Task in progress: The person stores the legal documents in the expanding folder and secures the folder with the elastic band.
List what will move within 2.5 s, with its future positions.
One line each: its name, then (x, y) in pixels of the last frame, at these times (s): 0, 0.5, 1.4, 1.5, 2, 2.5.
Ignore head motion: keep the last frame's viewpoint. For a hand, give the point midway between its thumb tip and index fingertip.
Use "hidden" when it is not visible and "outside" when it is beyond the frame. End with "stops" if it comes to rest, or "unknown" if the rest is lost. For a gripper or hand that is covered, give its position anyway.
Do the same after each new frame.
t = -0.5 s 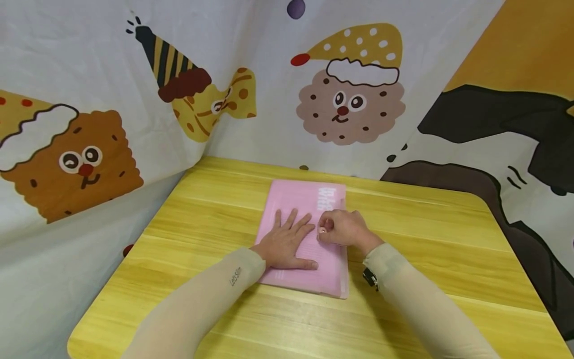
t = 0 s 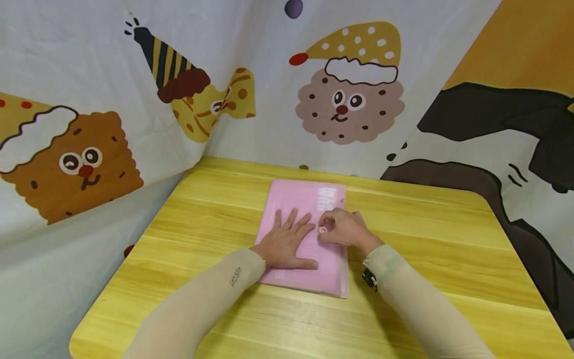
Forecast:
thin elastic band: (322, 232) (323, 233) (333, 233) stops
right hand: (322, 234) (323, 234) (333, 234) stops

